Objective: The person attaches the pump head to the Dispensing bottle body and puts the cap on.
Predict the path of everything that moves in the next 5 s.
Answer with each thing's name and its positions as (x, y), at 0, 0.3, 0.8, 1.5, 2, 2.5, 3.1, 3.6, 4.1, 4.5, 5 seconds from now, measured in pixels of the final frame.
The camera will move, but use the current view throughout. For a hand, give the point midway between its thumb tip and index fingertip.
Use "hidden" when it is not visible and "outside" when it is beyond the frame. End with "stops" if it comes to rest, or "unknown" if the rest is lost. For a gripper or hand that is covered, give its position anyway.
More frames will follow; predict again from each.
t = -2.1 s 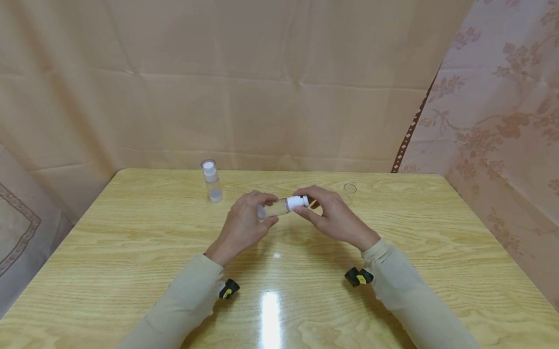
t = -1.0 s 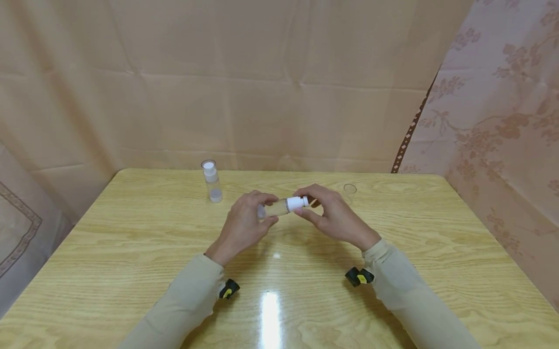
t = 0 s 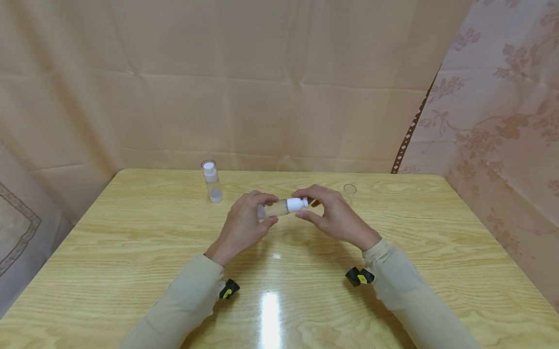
right hand: (295, 206) (294, 206) (294, 206) (295, 206) (295, 206) (294, 206) (294, 207) (306, 201) (333, 190) (344, 188) (343, 190)

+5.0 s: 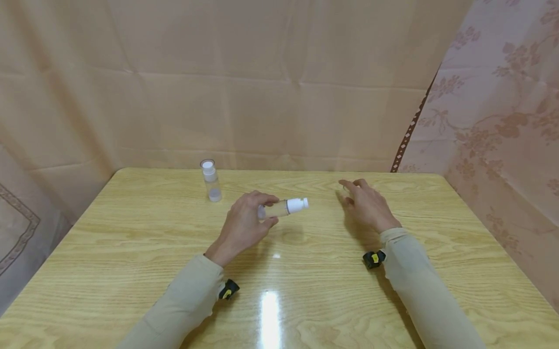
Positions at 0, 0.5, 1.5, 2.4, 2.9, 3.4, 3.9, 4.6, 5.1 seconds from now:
transparent plastic cap: (347, 192) (347, 192) (333, 184) (317, 189) (312, 192) (308, 194) (301, 199) (297, 201) (296, 204)
right hand: (343, 189) (345, 191) (334, 181) (323, 186) (317, 189) (312, 193) (304, 198) (300, 200) (299, 203)

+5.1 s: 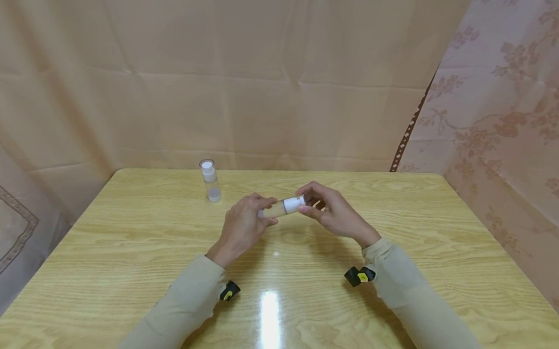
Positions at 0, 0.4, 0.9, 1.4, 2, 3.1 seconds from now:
clear dispensing bottle body: (273, 210) (273, 210) (273, 208) (266, 205) (276, 190) (285, 194)
white pump head: (293, 204) (294, 204) (294, 199) (284, 194) (279, 173) (286, 174)
transparent plastic cap: (295, 204) (296, 203) (296, 199) (286, 191) (280, 170) (287, 172)
left hand: (279, 213) (279, 213) (279, 211) (274, 205) (281, 188) (265, 180)
right hand: (299, 202) (298, 203) (300, 195) (306, 196) (308, 196) (322, 190)

